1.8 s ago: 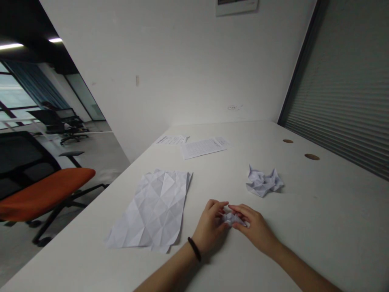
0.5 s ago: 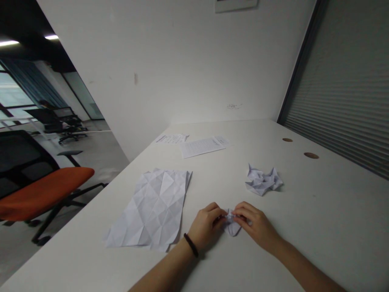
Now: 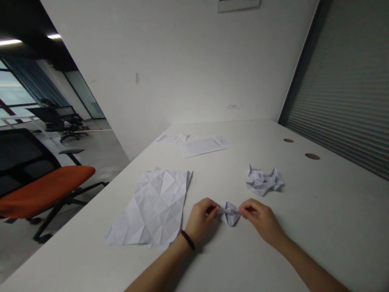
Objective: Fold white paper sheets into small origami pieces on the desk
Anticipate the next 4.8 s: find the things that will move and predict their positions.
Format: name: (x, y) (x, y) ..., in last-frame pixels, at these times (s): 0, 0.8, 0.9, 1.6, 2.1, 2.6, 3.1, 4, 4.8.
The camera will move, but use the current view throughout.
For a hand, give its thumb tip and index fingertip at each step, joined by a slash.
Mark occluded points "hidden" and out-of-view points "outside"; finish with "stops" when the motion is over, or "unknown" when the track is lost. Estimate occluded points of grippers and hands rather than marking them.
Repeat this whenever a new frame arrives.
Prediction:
small white origami boat: (230, 214) (228, 213) (227, 212) (237, 203) (252, 196) stops
creased white paper sheet: (155, 207) (155, 207) (155, 207) (155, 207) (155, 207) (153, 205) (153, 204) (201, 219) (210, 220)
left hand: (218, 208)/(220, 212) (221, 211)/(222, 211) (216, 208)/(217, 210) (207, 202)/(210, 198) (192, 200)/(189, 182) (179, 202)/(180, 191) (172, 196)/(172, 202) (203, 210)/(201, 194) (208, 212)/(208, 193)
right hand: (239, 209)/(241, 213) (243, 210)/(244, 214) (244, 208)/(245, 213) (254, 203)/(254, 206) (267, 196)/(268, 196) (266, 196)/(266, 192) (271, 194)/(268, 191) (237, 221)/(233, 204) (244, 203)/(240, 195)

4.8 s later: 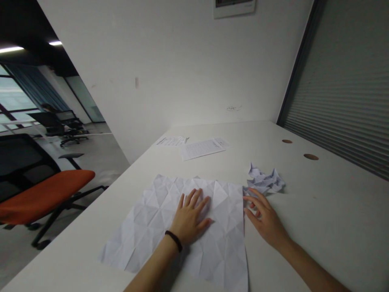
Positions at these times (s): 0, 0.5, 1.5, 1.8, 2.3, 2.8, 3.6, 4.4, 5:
small white origami boat: (251, 200) (255, 195) (268, 199) (276, 203) stops
creased white paper sheet: (212, 229) (210, 227) (224, 231) (232, 230) (223, 225) (224, 225) (225, 227) (223, 203) (223, 209)
left hand: (210, 219)/(210, 198) (212, 221)/(206, 200) (224, 237)/(217, 206) (232, 240)/(224, 209) (227, 243)/(223, 209) (184, 217)/(201, 203) (197, 210)/(202, 205) (229, 237)/(227, 208) (223, 235)/(224, 213)
right hand: (247, 209)/(242, 200) (256, 206)/(250, 193) (260, 198)/(259, 194) (233, 225)/(229, 202) (243, 218)/(235, 203) (262, 226)/(241, 210) (257, 222)/(246, 214) (253, 214)/(250, 194) (239, 232)/(232, 212)

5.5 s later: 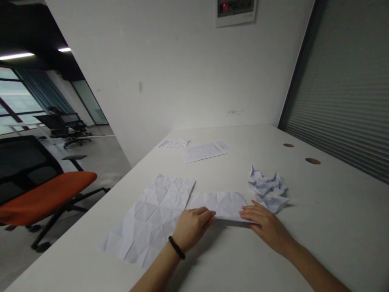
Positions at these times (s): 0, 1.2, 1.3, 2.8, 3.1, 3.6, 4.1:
creased white paper sheet: (221, 208) (230, 232) stops
left hand: (214, 217)/(216, 216) (232, 253)/(232, 222) (233, 253)/(231, 222) (213, 221)/(218, 221) (210, 221)/(215, 217) (208, 218)/(212, 215) (217, 225)/(226, 211)
right hand: (250, 222)/(239, 217) (249, 233)/(240, 232) (247, 237)/(240, 237) (247, 225)/(240, 222) (248, 220)/(240, 214) (243, 225)/(245, 227) (243, 226)/(238, 214)

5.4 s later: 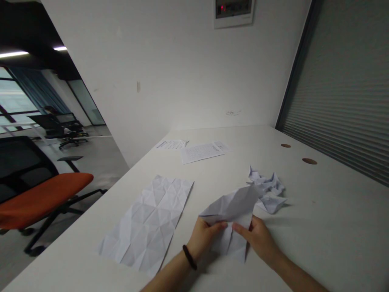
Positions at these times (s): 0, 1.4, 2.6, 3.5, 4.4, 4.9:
creased white paper sheet: (232, 217) (229, 220) (230, 221) (234, 227) (232, 236) (234, 232)
left hand: (228, 223)/(227, 216) (218, 243)/(223, 236) (224, 237)/(230, 222) (214, 231)/(229, 210) (235, 248)/(226, 220) (237, 260)/(239, 226)
right hand: (232, 223)/(232, 220) (252, 230)/(239, 225) (234, 232)/(229, 219) (247, 221)/(237, 211) (235, 247)/(233, 236) (236, 235)/(231, 214)

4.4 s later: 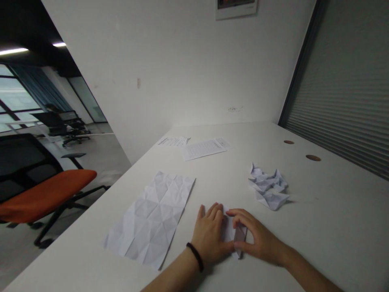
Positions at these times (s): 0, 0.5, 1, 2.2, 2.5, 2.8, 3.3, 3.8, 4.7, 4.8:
creased white paper sheet: (234, 232) (236, 228) (235, 223) (233, 221) (234, 221) (234, 227) (235, 232) (235, 226) (233, 223) (232, 222)
left hand: (237, 243)/(228, 216) (239, 255)/(241, 222) (224, 237)/(232, 206) (235, 239)/(240, 237) (233, 239)/(240, 238) (240, 262)/(243, 241) (237, 253)/(237, 231) (236, 257)/(235, 233) (220, 225)/(223, 220) (218, 223)/(223, 221)
right hand: (237, 243)/(235, 232) (238, 230)/(233, 210) (233, 238)/(229, 216) (239, 232)/(228, 216) (237, 239)/(227, 221) (242, 231)/(236, 228) (239, 230)/(236, 231) (245, 244)/(236, 232) (249, 226)/(243, 229) (251, 229)/(242, 231)

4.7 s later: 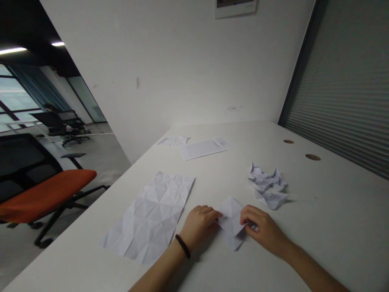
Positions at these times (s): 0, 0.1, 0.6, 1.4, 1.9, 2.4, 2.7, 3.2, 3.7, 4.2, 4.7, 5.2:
creased white paper sheet: (232, 222) (232, 221) (234, 230) (230, 237) (235, 213) (231, 222) (228, 215) (228, 217) (227, 218) (230, 222) (231, 220) (231, 229)
left hand: (219, 225)/(223, 220) (217, 223)/(222, 221) (217, 218)/(220, 211) (220, 226)/(219, 197) (222, 215)/(217, 213) (225, 231)/(230, 228) (227, 230)/(227, 230) (222, 224)/(227, 219) (220, 226)/(227, 208) (223, 227)/(233, 222) (224, 234)/(229, 220) (218, 220)/(227, 209)
right hand: (249, 225)/(242, 228) (250, 228)/(241, 230) (241, 216)/(235, 206) (236, 225)/(229, 206) (233, 224)/(229, 217) (241, 224)/(227, 222) (241, 223)/(233, 222) (238, 224)/(228, 218) (239, 225)/(227, 209) (242, 225)/(230, 221) (236, 231)/(229, 216) (237, 218)/(229, 211)

